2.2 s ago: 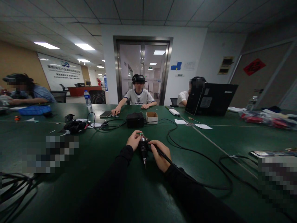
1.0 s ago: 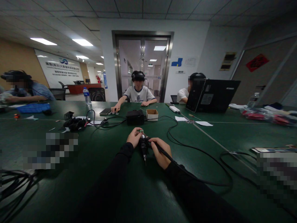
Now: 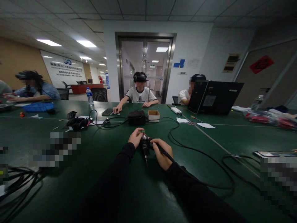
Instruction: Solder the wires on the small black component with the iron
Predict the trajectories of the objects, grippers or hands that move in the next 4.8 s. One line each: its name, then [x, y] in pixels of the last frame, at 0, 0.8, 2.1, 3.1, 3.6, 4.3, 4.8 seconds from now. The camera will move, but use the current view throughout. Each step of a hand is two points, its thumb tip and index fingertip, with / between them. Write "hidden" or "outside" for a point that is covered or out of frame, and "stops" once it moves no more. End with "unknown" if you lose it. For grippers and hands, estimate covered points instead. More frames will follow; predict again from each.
black cylindrical motor component: [145, 146] [145, 145] [126, 152] hidden hidden [109, 163] [143, 143]
left hand: [142, 134]/[143, 130] [143, 134]/[144, 132] [128, 157]/[129, 141] unknown

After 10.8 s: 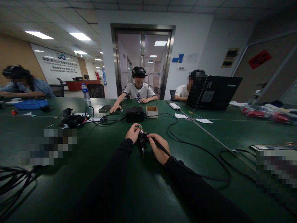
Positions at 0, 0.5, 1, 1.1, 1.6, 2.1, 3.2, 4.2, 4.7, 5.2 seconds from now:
left hand: [140, 129]/[140, 126] [139, 129]/[140, 126] [139, 129]/[140, 126] [139, 129]/[140, 126] [139, 129]/[139, 128] [137, 131]/[139, 129] [148, 142]/[141, 131] unknown

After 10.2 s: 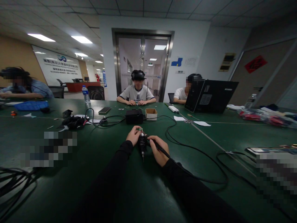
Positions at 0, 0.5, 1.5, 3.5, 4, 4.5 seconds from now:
left hand: [141, 132]/[141, 129] [141, 132]/[141, 129] [140, 132]/[141, 129] [158, 142]/[164, 140] unknown

